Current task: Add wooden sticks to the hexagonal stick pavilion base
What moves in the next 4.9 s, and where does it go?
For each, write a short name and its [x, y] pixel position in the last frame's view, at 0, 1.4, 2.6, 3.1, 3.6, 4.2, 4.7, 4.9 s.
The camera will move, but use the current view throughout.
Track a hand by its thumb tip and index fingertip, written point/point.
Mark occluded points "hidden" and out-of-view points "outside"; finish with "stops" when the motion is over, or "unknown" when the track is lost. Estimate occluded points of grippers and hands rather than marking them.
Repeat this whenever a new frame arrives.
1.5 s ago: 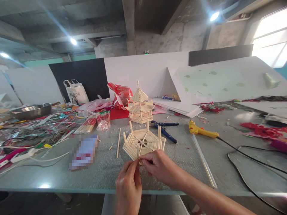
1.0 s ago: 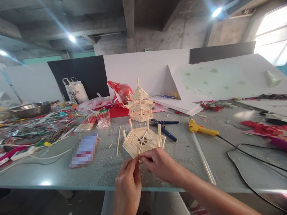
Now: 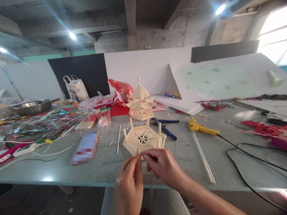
short wooden stick piece: [141, 156] hidden hidden [142, 160] [143, 161] [141, 154] [135, 156] [134, 156]
left hand: [138, 164]/[141, 157] [136, 155]/[132, 153] [140, 153]/[137, 154] [144, 159]/[140, 163] [142, 165]/[143, 164] [132, 160]/[134, 159] [133, 161]/[136, 159] [132, 161]/[137, 160]
right hand: [145, 156]/[141, 163] [165, 170]/[154, 166] [150, 158]/[146, 163] [145, 163]/[143, 167] [143, 163]/[146, 168] [145, 155]/[148, 157] [141, 155]/[143, 156] [139, 155]/[141, 156]

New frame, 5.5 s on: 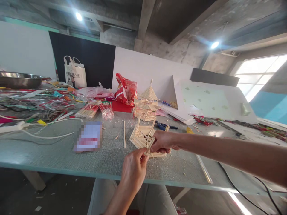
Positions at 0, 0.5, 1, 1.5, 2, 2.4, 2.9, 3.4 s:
left hand: [146, 157]/[150, 155] [146, 156]/[150, 152] [145, 156]/[150, 152] [145, 156]/[151, 154] [145, 156]/[150, 151] [145, 156]/[150, 151] [145, 156]/[149, 150] [145, 154]/[146, 149]

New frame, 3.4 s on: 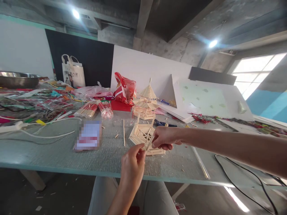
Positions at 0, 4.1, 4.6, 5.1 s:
yellow hot glue gun: hidden [248, 159] [265, 122] [273, 166]
short wooden stick piece: [147, 149] [194, 156] [188, 150] [184, 149]
left hand: [144, 152]/[145, 147] [196, 158]/[191, 156] [196, 151]/[182, 146] [194, 152]/[176, 142]
right hand: [155, 148]/[159, 148] [241, 174]/[237, 163] [251, 134]/[236, 136] [277, 193]/[236, 162]

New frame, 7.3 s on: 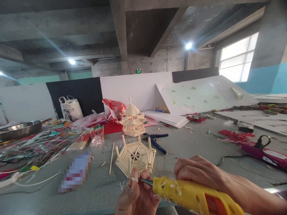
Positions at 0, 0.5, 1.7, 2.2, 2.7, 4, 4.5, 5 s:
yellow hot glue gun: [195, 188] [192, 198] [182, 128] [180, 138] [183, 139] stops
short wooden stick piece: [135, 180] [138, 181] [148, 188] [152, 187] [156, 186] [131, 168] [125, 171] [127, 170]
left hand: [135, 182]/[135, 178] [139, 182]/[139, 179] [148, 194]/[146, 189] unknown

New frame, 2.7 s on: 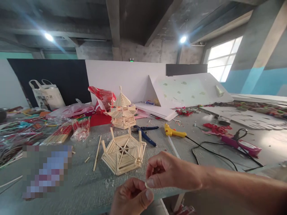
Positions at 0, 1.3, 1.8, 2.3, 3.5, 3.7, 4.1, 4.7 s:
short wooden stick piece: [147, 186] [123, 165] [118, 168] stops
right hand: [148, 189]/[148, 187] [122, 167]/[125, 168] [119, 166]/[122, 166] [119, 166]/[120, 168] [119, 166]/[119, 166] [118, 167]/[120, 166] stops

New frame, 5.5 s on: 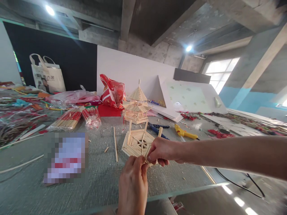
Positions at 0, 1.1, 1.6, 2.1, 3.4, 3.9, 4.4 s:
right hand: [151, 161]/[152, 164] [214, 198]/[205, 200] [185, 186]/[181, 188] [162, 172]/[160, 172] [161, 169]/[158, 172] unknown

